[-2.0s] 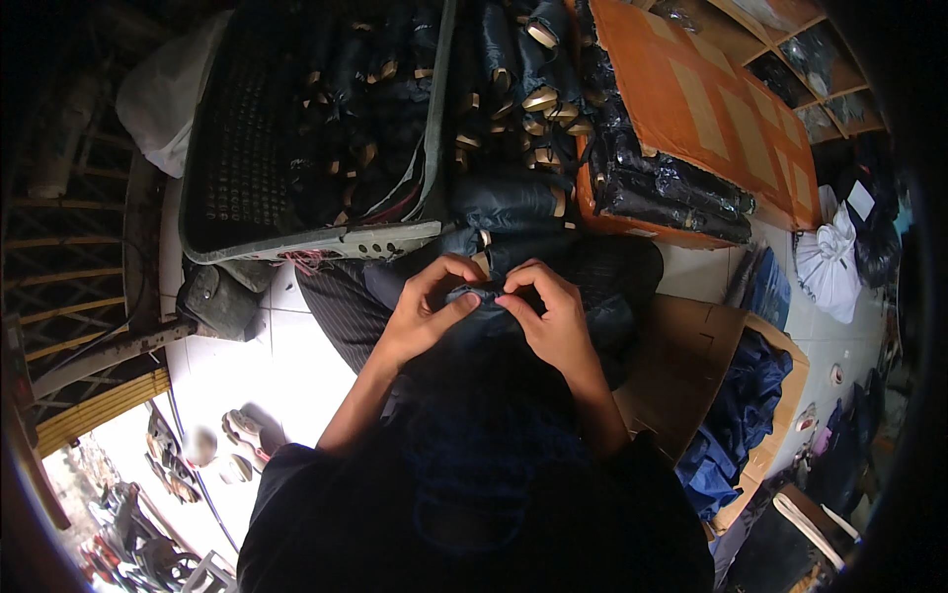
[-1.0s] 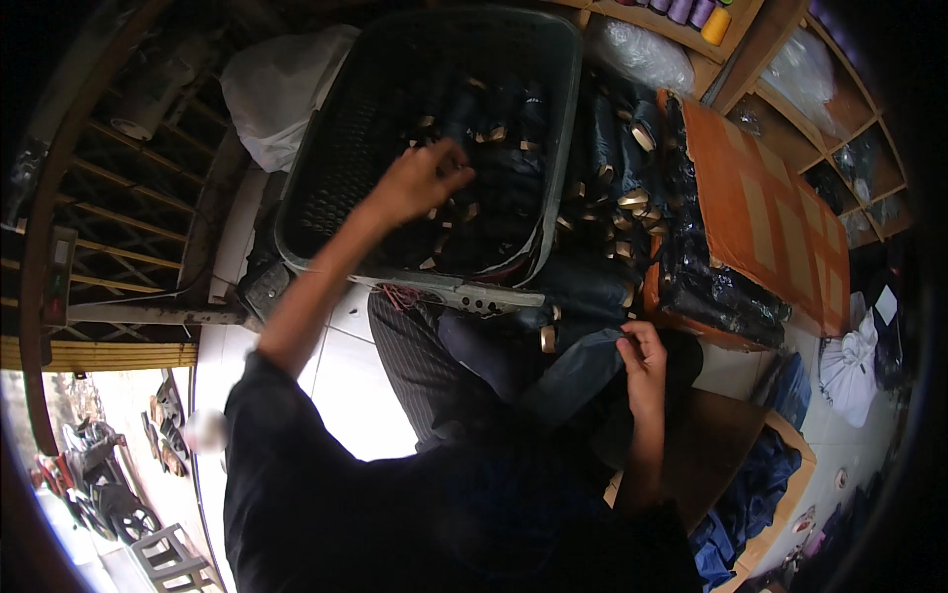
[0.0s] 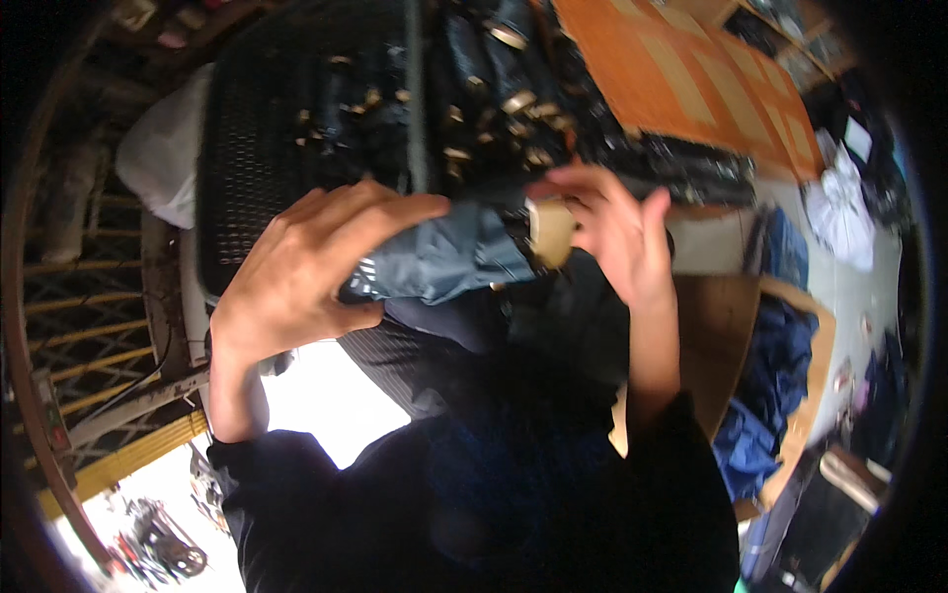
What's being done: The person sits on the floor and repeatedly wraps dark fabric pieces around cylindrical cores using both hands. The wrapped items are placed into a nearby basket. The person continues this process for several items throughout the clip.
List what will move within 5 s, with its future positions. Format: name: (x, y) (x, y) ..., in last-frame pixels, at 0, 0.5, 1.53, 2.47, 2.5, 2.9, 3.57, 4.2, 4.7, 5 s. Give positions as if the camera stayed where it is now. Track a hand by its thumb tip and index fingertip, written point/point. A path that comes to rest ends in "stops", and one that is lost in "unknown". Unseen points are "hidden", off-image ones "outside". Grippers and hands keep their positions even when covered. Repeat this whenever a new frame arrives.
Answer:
dark blue fabric umbrella sleeve: hidden hidden (521, 263) (502, 255) (499, 254) (494, 231) (535, 213) (554, 204) (526, 216) (533, 210)
folded dark umbrella with gold handle: (452, 249) (652, 295) (593, 351) (553, 331) (550, 330) (539, 313) (557, 281) (559, 261) (536, 245) (533, 231)
left hand: (373, 295)/(442, 210) (544, 319)/(562, 294) (557, 317)/(566, 308) (530, 287)/(528, 275) (528, 282)/(526, 274) (532, 287)/(530, 275) (562, 290)/(544, 257) (553, 283)/(497, 220) (586, 292)/(577, 261) (593, 297)/(589, 279)
right hand: (674, 190)/(553, 176) (699, 276)/(636, 258) (587, 340)/(595, 307) (537, 334)/(576, 286) (536, 334)/(575, 283) (547, 328)/(564, 296) (556, 327)/(592, 293) (572, 319)/(606, 285) (567, 309)/(602, 281) (558, 315)/(549, 292)

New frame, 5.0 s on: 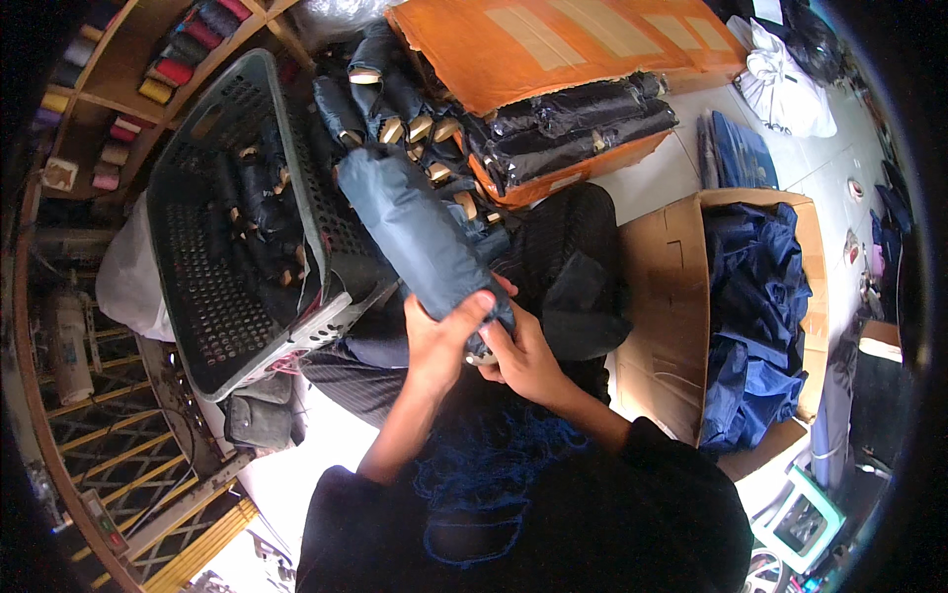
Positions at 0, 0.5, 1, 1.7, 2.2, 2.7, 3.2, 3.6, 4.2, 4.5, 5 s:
dark blue fabric umbrella sleeve: (418, 234) (381, 288) (417, 199) (423, 193) stops
folded dark umbrella with gold handle: (427, 252) (389, 292) (423, 197) stops
dark blue fabric umbrella sleeve: (581, 285) (581, 285) (581, 285) (529, 255) (466, 276) (433, 258) (387, 298) (455, 244) (432, 277) (432, 277) (456, 250)
folded dark umbrella with gold handle: hidden hidden hidden hidden hidden hidden hidden (242, 195) (251, 201) (503, 286) (543, 335)
left hand: (489, 295)/(489, 276) (453, 326)/(432, 276) (406, 222)/(409, 213) (481, 303)/(475, 293) (449, 313)/(436, 294) (455, 321)/(423, 304) (443, 326)/(426, 307) (283, 196)/(259, 201) (237, 224)/(255, 201) (506, 343)/(473, 272) (452, 321)/(457, 298)
right hand: (478, 321)/(467, 301) (445, 346)/(443, 289) (475, 188)/(458, 163) (567, 241)/(572, 235) (460, 328)/(465, 314) (468, 317)/(455, 307) (469, 277)/(451, 270) (502, 269)/(502, 261) (466, 308)/(461, 269) (541, 217)/(456, 253) (541, 304)/(516, 316)

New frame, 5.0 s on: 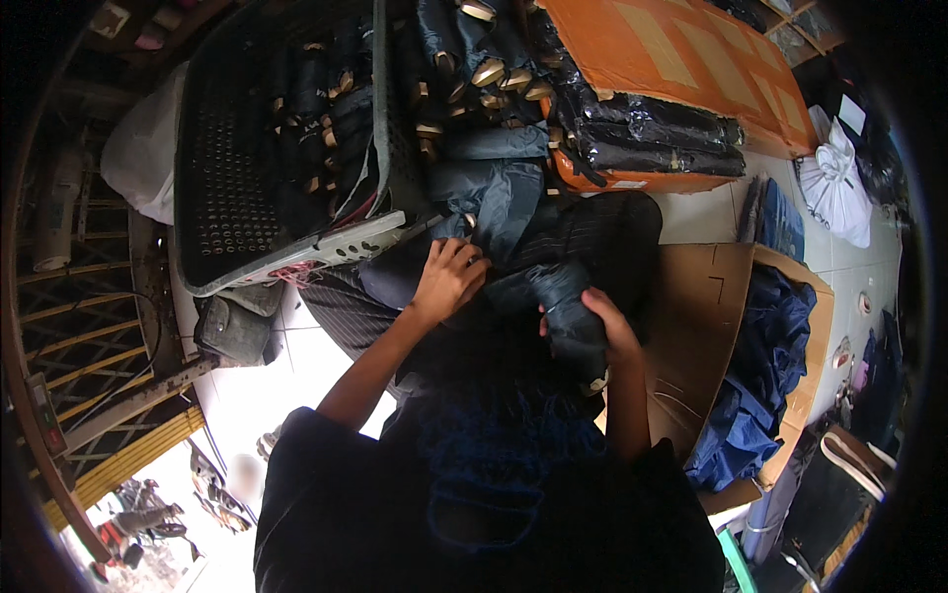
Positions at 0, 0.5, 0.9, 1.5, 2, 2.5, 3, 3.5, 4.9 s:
dark blue fabric umbrella sleeve: (507, 211) (528, 222) (548, 231) (543, 239) (535, 241) (532, 227) (497, 205) (483, 204) (458, 196)
folded dark umbrella with gold handle: (572, 322) (560, 329) (565, 338) (574, 330) (568, 325) (552, 308) (532, 288) (534, 281) (525, 284)
left hand: (475, 280)/(490, 258) (485, 259)/(494, 247) (544, 277)/(544, 267) (528, 288)/(537, 275) (535, 300)/(531, 293) (505, 285)/(482, 261) (495, 275)/(512, 265) (510, 257)/(507, 249) (503, 270)/(511, 252)
right hand: (581, 291)/(549, 295) (562, 307)/(542, 301) (563, 320)/(556, 289) (580, 304)/(578, 274) (555, 309)/(575, 272) (532, 320)/(567, 273) (510, 307)/(544, 263) (507, 303)/(549, 260) (516, 313)/(521, 255)

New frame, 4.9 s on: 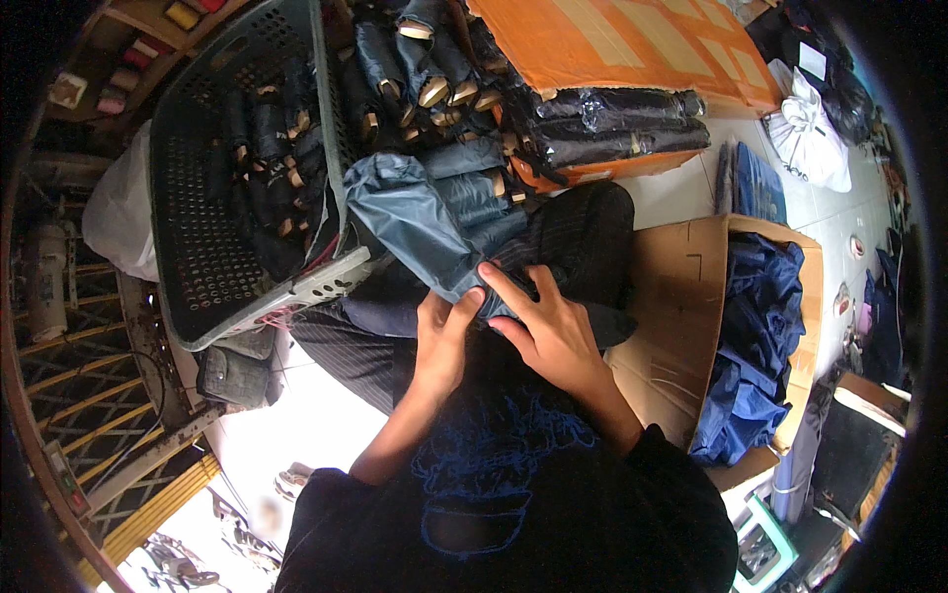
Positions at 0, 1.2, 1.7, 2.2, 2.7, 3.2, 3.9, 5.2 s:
dark blue fabric umbrella sleeve: (415, 222) (386, 198) (389, 209) (413, 181) (405, 190) (373, 205) (384, 207) (415, 193)
folded dark umbrella with gold handle: (496, 296) (497, 296) (493, 292) (485, 274) (493, 277) (467, 278) (462, 271) (454, 264)
left hand: (472, 286)/(480, 266) (462, 267)/(459, 222) (454, 266)/(461, 222) (396, 273)/(442, 199) (475, 241)/(473, 208) (433, 251)/(450, 213) (370, 235)/(453, 210) (400, 260)/(449, 199)
right hand: (492, 326)/(486, 270) (484, 335)/(510, 255) (495, 336)/(487, 273) (495, 316)/(489, 248) (485, 309)/(511, 242) (469, 332)/(466, 257) (475, 324)/(447, 263) (465, 288)/(451, 267)

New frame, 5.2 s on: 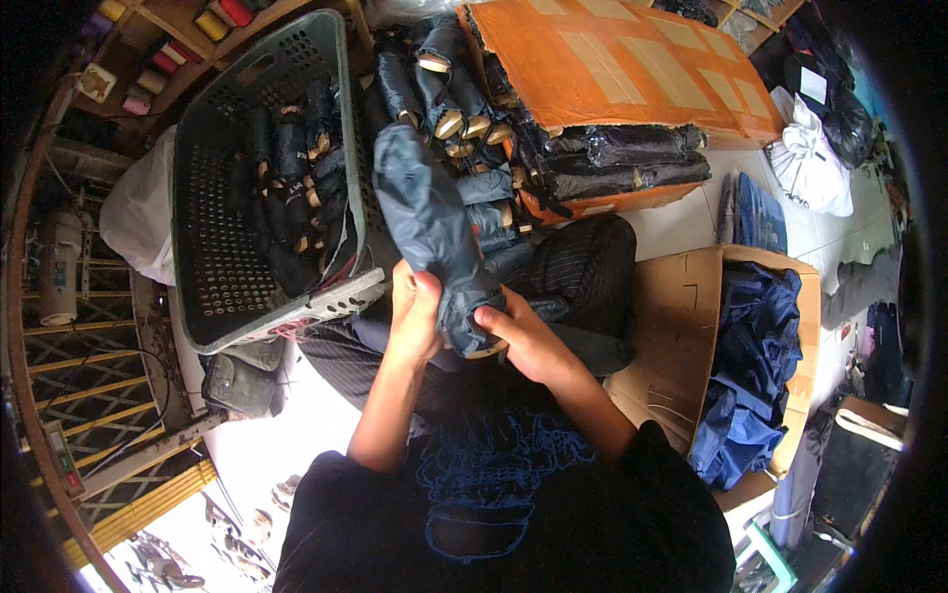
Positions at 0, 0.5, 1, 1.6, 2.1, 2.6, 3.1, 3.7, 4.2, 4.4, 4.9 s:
dark blue fabric umbrella sleeve: (430, 222) (452, 242) (435, 218) (443, 219) (444, 240) (494, 258) (491, 270) stops
folded dark umbrella with gold handle: (462, 289) (475, 295) (461, 274) (456, 255) (444, 257) (489, 261) (479, 274) stops
dark blue fabric umbrella sleeve: hidden hidden hidden hidden hidden hidden (508, 303) (456, 271) (469, 281) (463, 291) (444, 314)
left hand: (415, 282)/(460, 228) (515, 328)/(506, 280) (483, 317)/(499, 258) (474, 279)/(491, 237) (465, 293)/(485, 256) (484, 290)/(468, 258) (485, 311)/(480, 298) (476, 306)/(480, 303) (449, 313)/(448, 308) (441, 318)/(442, 308) (421, 340)/(418, 321)
right hand: (471, 311)/(459, 292) (487, 320)/(479, 294) (472, 326)/(465, 311) (488, 309)/(466, 310) (468, 322)/(458, 298) (525, 307)/(528, 291) (543, 281)/(545, 274) (493, 301)/(498, 294) (503, 300)/(512, 257) (496, 299)/(494, 267) (517, 273)/(519, 274)

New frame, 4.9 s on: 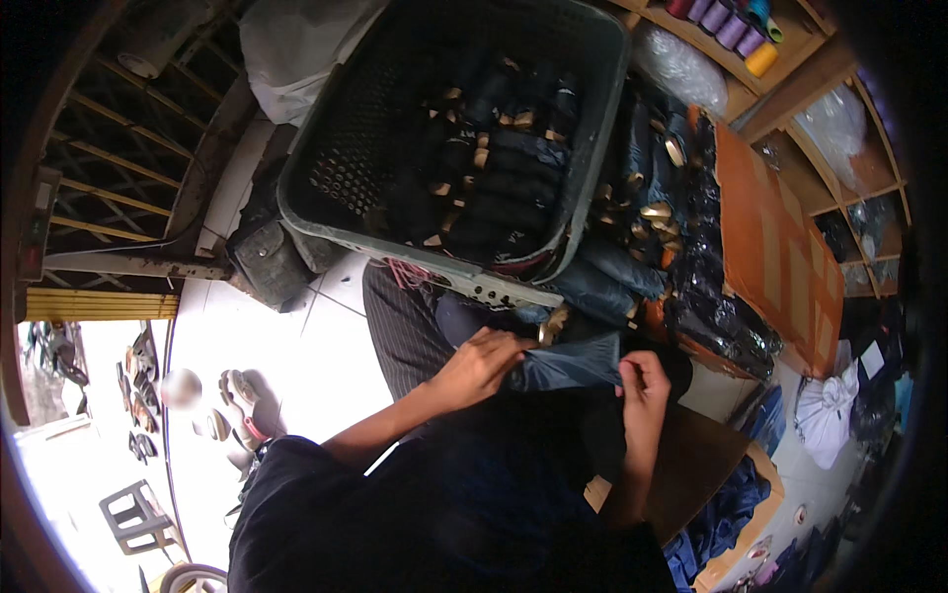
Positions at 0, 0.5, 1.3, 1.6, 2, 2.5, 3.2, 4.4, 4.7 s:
dark blue fabric umbrella sleeve: (570, 363) (582, 353) (593, 356) (593, 356) (625, 365) (663, 376) (600, 393) (614, 352) (612, 352)
folded dark umbrella with gold handle: hidden hidden (526, 170) (659, 379) (654, 425) (635, 438) (609, 452) (598, 441) (605, 432)
left hand: (517, 362)/(529, 346) (409, 219)/(427, 213) (549, 204)/(550, 129) (603, 445)/(651, 441) (624, 366)/(639, 352) (615, 389)/(631, 392) (574, 411)/(587, 405) (588, 381)/(592, 372) (588, 390)/(595, 380)
right hand: (624, 362)/(625, 364) (623, 378)/(628, 360) (644, 363)/(643, 351) (686, 394)/(645, 371) (677, 434)/(645, 410) (649, 449)/(635, 417) (612, 462)/(609, 429) (589, 449)/(617, 411) (589, 448)/(621, 412)

